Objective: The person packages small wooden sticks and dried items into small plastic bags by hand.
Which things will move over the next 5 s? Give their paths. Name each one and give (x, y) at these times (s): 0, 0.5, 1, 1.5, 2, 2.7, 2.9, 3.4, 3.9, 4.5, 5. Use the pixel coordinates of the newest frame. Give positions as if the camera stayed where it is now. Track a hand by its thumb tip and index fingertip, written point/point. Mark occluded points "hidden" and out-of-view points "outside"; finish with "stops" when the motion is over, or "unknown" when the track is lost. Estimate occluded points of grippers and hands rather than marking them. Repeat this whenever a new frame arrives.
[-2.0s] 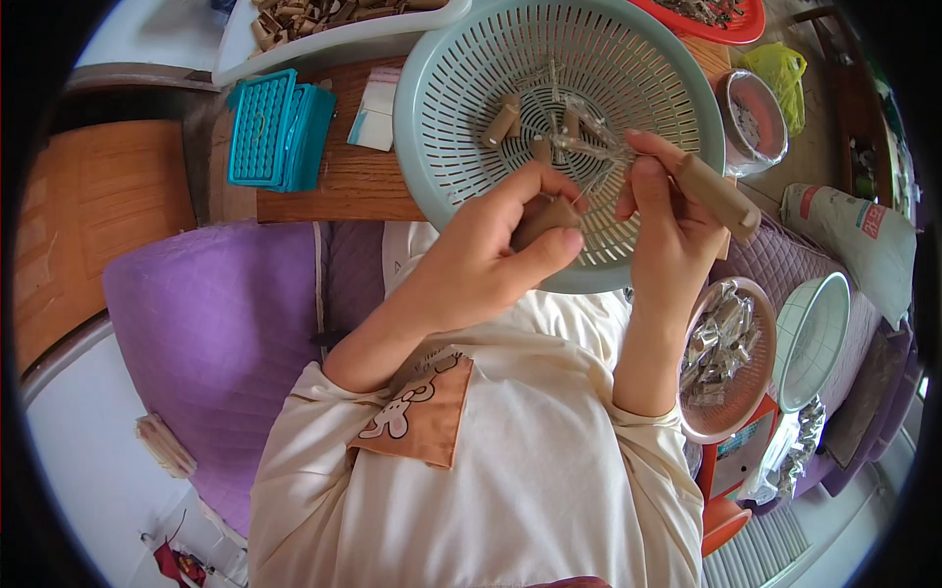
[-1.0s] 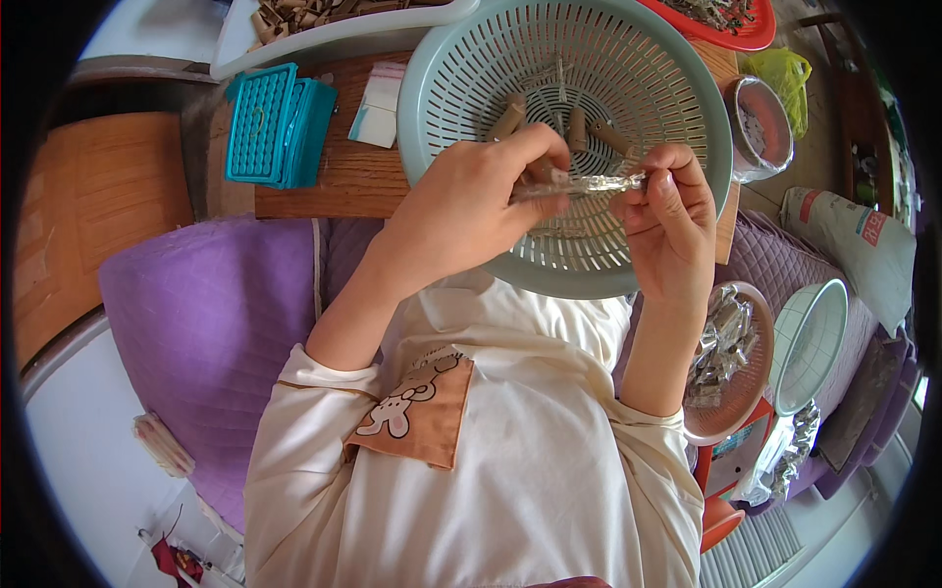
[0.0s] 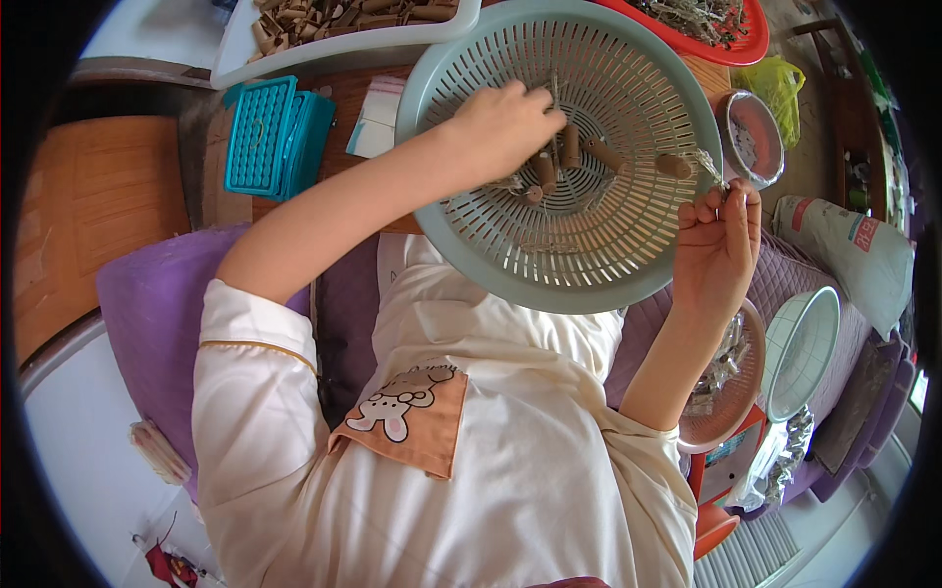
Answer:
brown cork-shaped stick with silver wire bundle: (674, 166) (667, 180) (629, 168) (597, 168) (581, 201) (553, 259) (560, 246) (561, 250) (574, 312) (566, 297) (595, 257)
brown cork-shaped stick with silver wire bundle: hidden (489, 113) (478, 144) (513, 222) hidden hidden hidden hidden (528, 199) (631, 138) (539, 115)
left hand: (521, 150)/(540, 125) (521, 84)/(554, 77) (557, 91)/(576, 73) (593, 155)/(617, 104) (586, 294)/(604, 210) (581, 154)/(565, 135) (615, 179)/(592, 140) (605, 189)/(594, 130) (590, 219)/(570, 229) (634, 195)/(597, 199) (600, 128)/(588, 146)
right hand: (739, 199)/(738, 191) (751, 203)/(750, 193) (698, 173)/(681, 135) (587, 151)/(598, 175) (578, 198)/(618, 205) (626, 224)/(646, 226) (614, 214)/(640, 215) (630, 202)/(641, 209) (660, 259)/(665, 252) (560, 232)/(611, 235) (632, 183)/(668, 218)

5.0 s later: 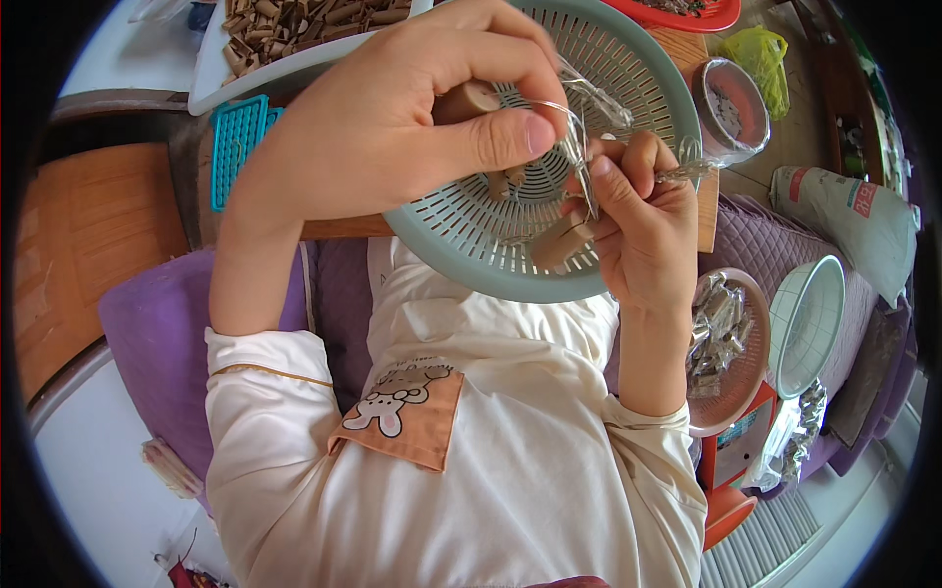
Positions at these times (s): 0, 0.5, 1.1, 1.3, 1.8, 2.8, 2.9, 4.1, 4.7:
brown cork-shaped stick with silver wire bundle: (561, 243) (557, 202) (572, 151) (577, 131) (590, 130) (666, 166) (668, 170) (479, 206) (476, 270)
brown cork-shaped stick with silver wire bundle: (465, 103) (472, 72) (494, 153) (483, 139) (489, 118) (497, 95) stops
left hand: (540, 107)/(532, 127) (572, 87)/(572, 79) (549, 187)/(598, 142) (526, 161)/(547, 123) (549, 180)/(539, 168) (607, 139)/(615, 78) (625, 166)/(639, 103) (527, 241)/(492, 203) (484, 303)/(490, 255)
right hand: (592, 161)/(638, 194) (581, 151)/(625, 186) (600, 103)/(646, 130) (599, 101)/(654, 127) (611, 111)/(663, 149) (683, 123)/(646, 100) (695, 127)/(647, 99) (565, 296)/(576, 288) (548, 234)/(557, 232)

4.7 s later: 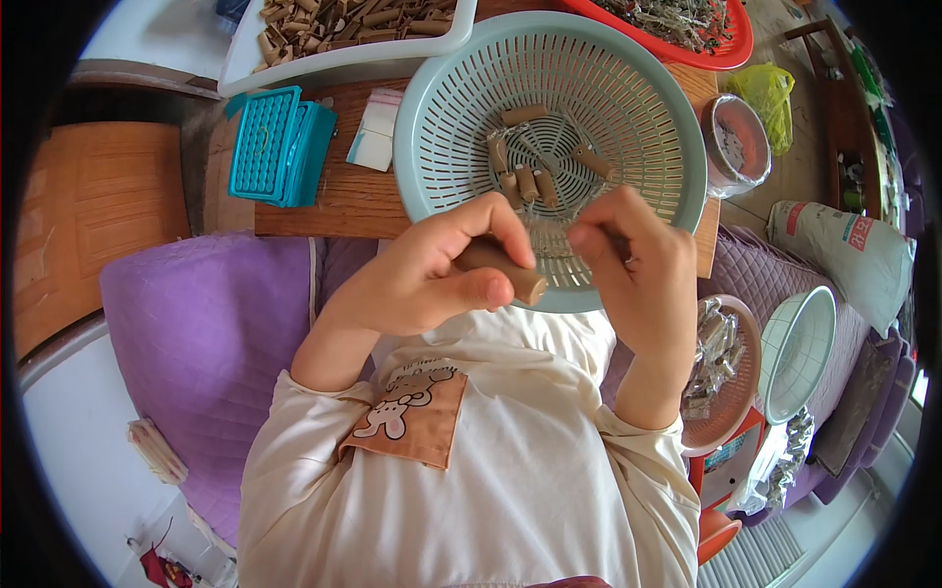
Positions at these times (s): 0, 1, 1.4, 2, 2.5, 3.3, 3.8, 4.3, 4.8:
brown cork-shaped stick with silver wire bundle: (503, 270) (558, 277) (500, 234) (528, 229) (562, 213) (565, 218) (566, 216) (589, 201) (496, 198)
small clear plastic bag: hidden hidden hidden hidden hidden (362, 113) (381, 112) (348, 113) (437, 163)
left hand: (516, 296)/(518, 257) (556, 304)/(556, 281) (503, 260)/(473, 215) (518, 253)/(504, 202) (378, 134)/(358, 124) (359, 137)/(351, 138) (373, 119)/(364, 126) (353, 136)/(336, 123) (436, 228)/(420, 171)
right hand: (568, 245)/(577, 243) (583, 235)/(578, 221) (568, 255)/(569, 254) (532, 239)/(531, 200) (572, 226)/(577, 185) (572, 231)/(572, 194) (574, 230)/(574, 194) (592, 214)/(600, 181) (504, 215)/(513, 173)

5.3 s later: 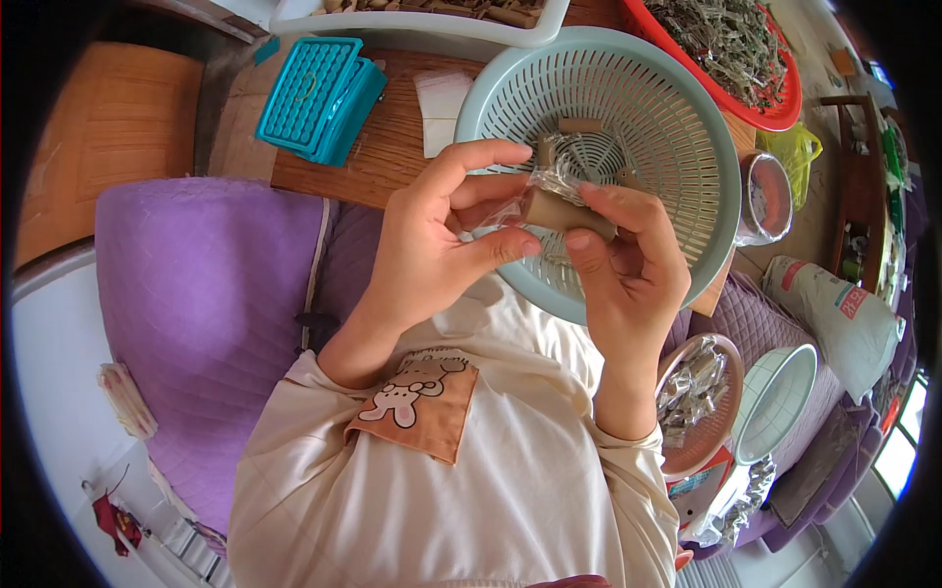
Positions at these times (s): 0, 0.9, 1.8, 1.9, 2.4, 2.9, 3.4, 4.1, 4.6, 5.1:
brown cork-shaped stick with silver wire bundle: (567, 215) (581, 226) (656, 202) (651, 203) (614, 215) (628, 192) (636, 215) (635, 215) (637, 232) (627, 224)
small clear plastic bag: (497, 215) (556, 207) (619, 200) (613, 201) (611, 221) (616, 195) (626, 217) (630, 219) (642, 224) (635, 217)
left hand: (538, 246)/(526, 159) (564, 263)/(594, 150) (628, 236)/(617, 131) (629, 237)/(619, 135) (615, 188)/(616, 176) (632, 152)/(628, 162) (659, 174)/(651, 179) (646, 157)/(639, 143) (630, 246)/(639, 215) (630, 229)/(631, 179)
right hand: (566, 234)/(588, 198) (596, 222)/(602, 227) (644, 214)/(695, 148) (639, 215)/(692, 152) (611, 222)/(643, 186) (582, 224)/(639, 158) (628, 224)/(656, 184) (659, 207)/(644, 202) (655, 213)/(655, 211) (653, 211)/(641, 190)

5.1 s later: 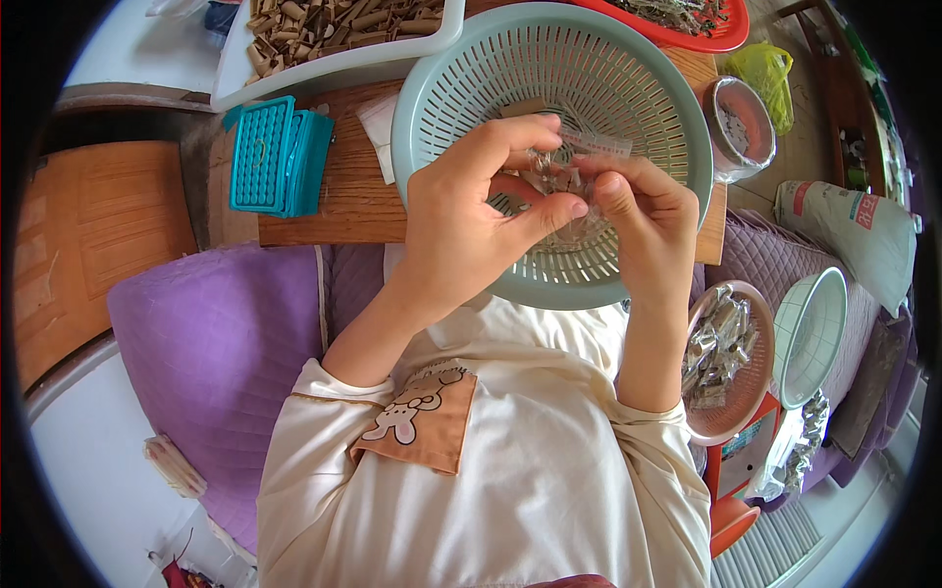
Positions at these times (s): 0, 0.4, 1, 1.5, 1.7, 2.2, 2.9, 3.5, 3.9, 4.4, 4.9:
brown cork-shaped stick with silver wire bundle: (571, 198) (574, 217) (553, 231) (586, 245) (589, 265) (614, 305) hidden hidden hidden hidden hidden
small clear plastic bag: (577, 188) (575, 209) (538, 214) (586, 237) (589, 259) (609, 301) hidden hidden hidden hidden hidden
left hand: (577, 202)/(559, 150) (554, 176)/(561, 156) (474, 111)/(469, 102) (532, 188)/(536, 202) (560, 201)/(542, 207) (546, 237)/(540, 252) (142, 65)/(149, 72) (169, 137)/(169, 127) (129, 105)/(157, 115) (390, 149)/(358, 147) (413, 139)/(386, 125)
right hand: (594, 176)/(579, 158) (570, 185)/(565, 177) (562, 209)/(564, 192) (620, 218)/(601, 201) (620, 223)/(597, 208) (658, 234)/(644, 275) (754, 313)/(755, 307) (732, 255)/(729, 244) (735, 257)/(730, 246) (746, 240)/(739, 230) (747, 255)/(744, 242)

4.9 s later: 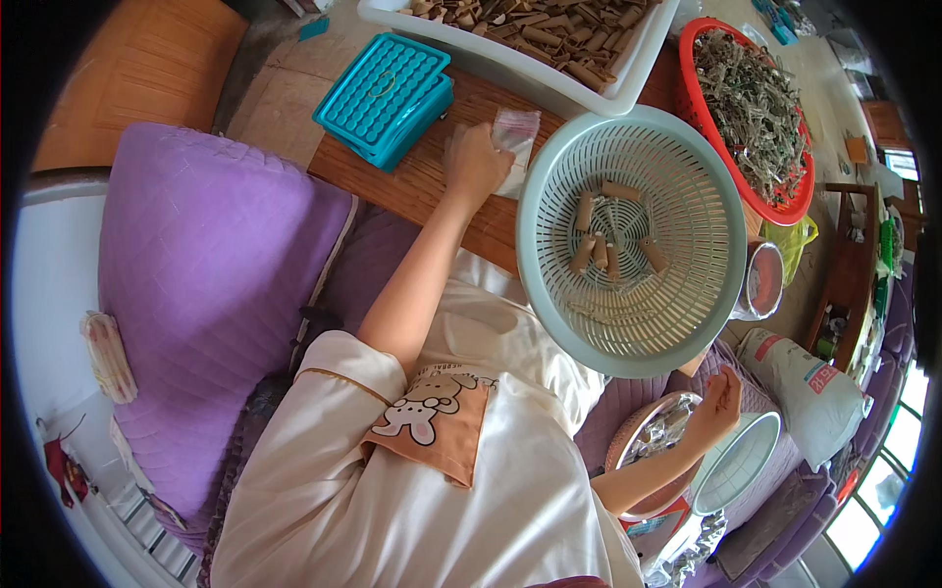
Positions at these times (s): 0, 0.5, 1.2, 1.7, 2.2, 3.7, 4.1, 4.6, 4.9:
banded stack of clear plastic bags: (512, 150) (459, 163) (492, 237) (483, 236) (490, 248) (519, 275) (493, 237) (466, 205) (472, 185)
small clear plastic bag: hidden hidden hidden hidden hidden hidden hidden (450, 113) (441, 141)
left hand: (506, 158)/(487, 131) (451, 156)/(455, 136) (468, 227)/(458, 180) (489, 275)/(483, 258) (472, 209)/(457, 165) (495, 256)/(488, 242) (484, 191)/(479, 172) (426, 133)/(422, 146) (403, 125)/(408, 117)
right hand: (723, 379)/(724, 369) (625, 406)/(631, 364) (480, 275)/(476, 287) (495, 286)/(501, 274) (495, 299)/(499, 299) (537, 302)/(540, 296) (477, 287)/(468, 299) (453, 243)/(424, 254) (450, 218)/(436, 216)

